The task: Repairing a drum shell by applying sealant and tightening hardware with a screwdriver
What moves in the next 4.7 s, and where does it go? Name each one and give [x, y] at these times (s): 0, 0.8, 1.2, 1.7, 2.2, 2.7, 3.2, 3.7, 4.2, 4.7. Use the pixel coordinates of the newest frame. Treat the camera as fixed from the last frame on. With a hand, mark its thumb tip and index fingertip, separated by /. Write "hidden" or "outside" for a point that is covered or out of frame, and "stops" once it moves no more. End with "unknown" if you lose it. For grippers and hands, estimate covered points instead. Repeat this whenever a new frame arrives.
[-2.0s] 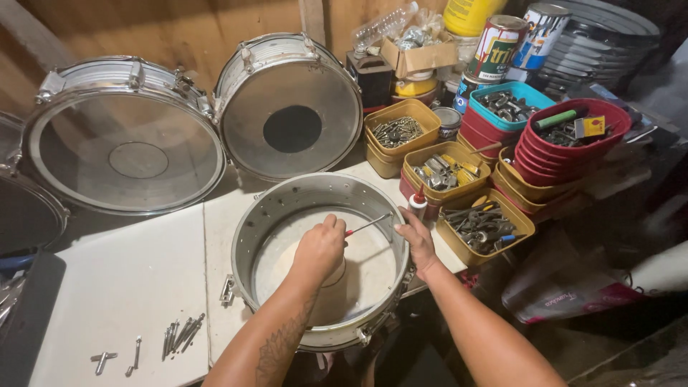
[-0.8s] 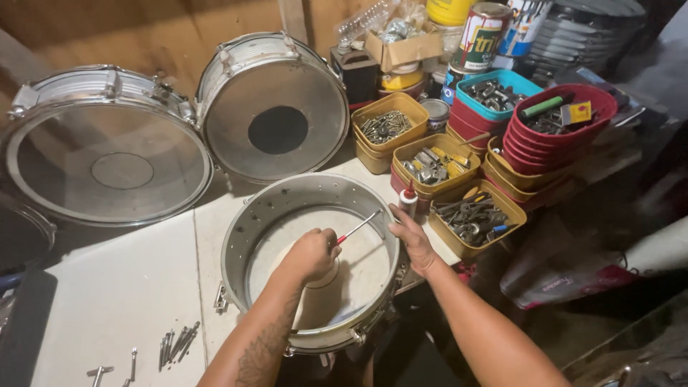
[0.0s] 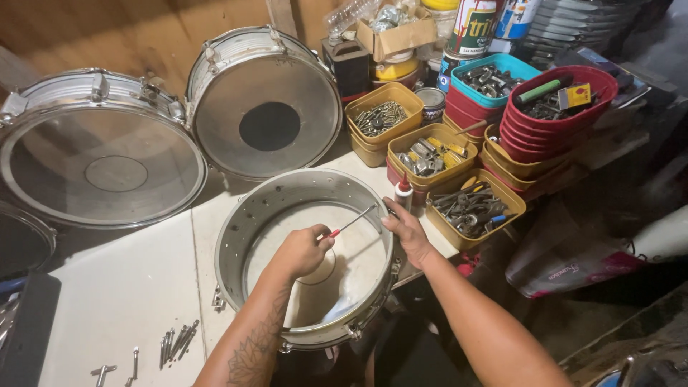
left hand: [333, 240]/[330, 236] [331, 237]/[329, 233] [332, 237]/[330, 233] [331, 239]/[325, 245] [329, 242]/[322, 237] [334, 242]/[323, 235] [324, 243]/[325, 253] [325, 238]/[325, 241] [325, 246]/[321, 244] [331, 249]/[323, 237]

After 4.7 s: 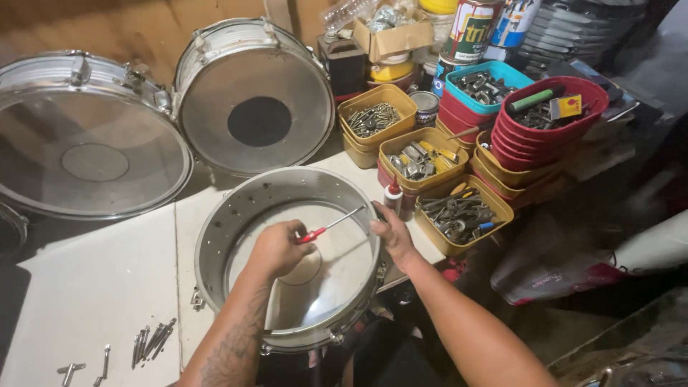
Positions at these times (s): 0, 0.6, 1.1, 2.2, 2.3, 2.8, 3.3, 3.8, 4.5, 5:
left hand: [315, 250]/[307, 237] [316, 243]/[310, 234] [312, 239]/[307, 243] [310, 240]/[306, 244] [311, 243]/[309, 243] [310, 240]/[308, 243] [307, 234]/[305, 228] [321, 239]/[314, 251] [322, 235]/[305, 249] [320, 236]/[300, 239]

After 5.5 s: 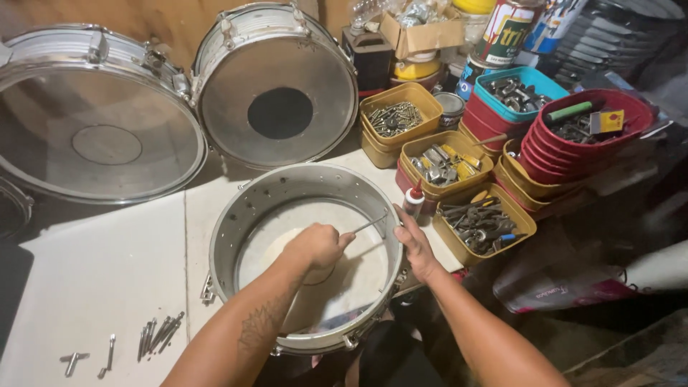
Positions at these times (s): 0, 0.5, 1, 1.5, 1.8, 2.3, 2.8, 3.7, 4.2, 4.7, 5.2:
red-handled screwdriver: [349, 233] [346, 230] [347, 230] [347, 230] [349, 229] [134, 266] [30, 365] [34, 375] stops
open grey metal drum shell: [306, 255] [307, 254] [307, 254] [308, 254] [312, 253] [322, 251] [319, 247] [308, 239] [309, 236] [309, 236] [316, 233]
metal tension rod: [111, 352] [111, 352] [111, 352] [111, 352] [111, 352] [111, 352] [111, 352] [148, 314] [171, 291] [276, 273] [382, 255]
left hand: [355, 237]/[332, 252] [349, 229]/[332, 247] [350, 229]/[333, 249] [351, 232]/[332, 245] [353, 234]/[331, 242] [144, 279]/[141, 263] [41, 385]/[35, 371] [97, 337]/[98, 317] [148, 283]/[130, 269] [378, 243]/[372, 227] [393, 251]/[393, 238]
right hand: [397, 228]/[393, 205] [396, 229]/[393, 205] [398, 227]/[394, 205] [397, 228]/[394, 205] [398, 224]/[394, 201] [404, 253]/[408, 217] [376, 295]/[385, 270] [284, 299]/[316, 290] [343, 317]/[348, 308] [422, 279]/[423, 275] [397, 276]/[396, 268]

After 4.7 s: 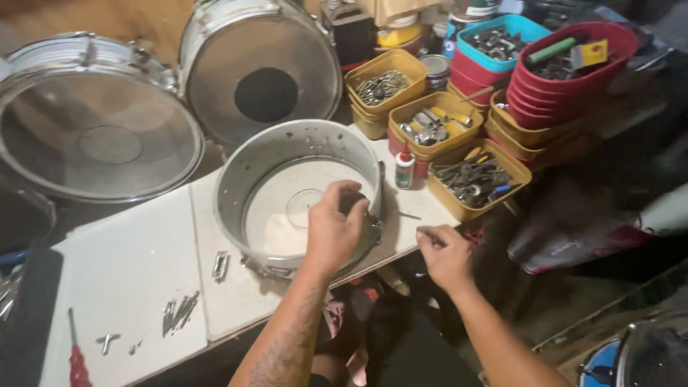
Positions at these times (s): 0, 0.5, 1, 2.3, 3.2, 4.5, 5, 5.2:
open grey metal drum shell: [298, 199] [305, 196] [307, 195] [301, 216] stops
metal tension rod: [275, 240] [373, 212] [374, 210] [296, 242] [300, 243] [322, 247] [347, 266] [345, 260]
left hand: [366, 201]/[359, 185] [383, 207]/[381, 194] [364, 196]/[360, 185] [280, 230]/[261, 224] [285, 230]/[267, 224] [313, 237]/[300, 232] [355, 260]/[355, 258] [333, 252]/[330, 248]
right hand: [419, 234]/[420, 231] [394, 235]/[392, 227] [393, 240]/[389, 230] [347, 281]/[371, 283] [348, 284]/[367, 278] [375, 286]/[383, 277] [372, 256]/[368, 240] [356, 256]/[347, 239]

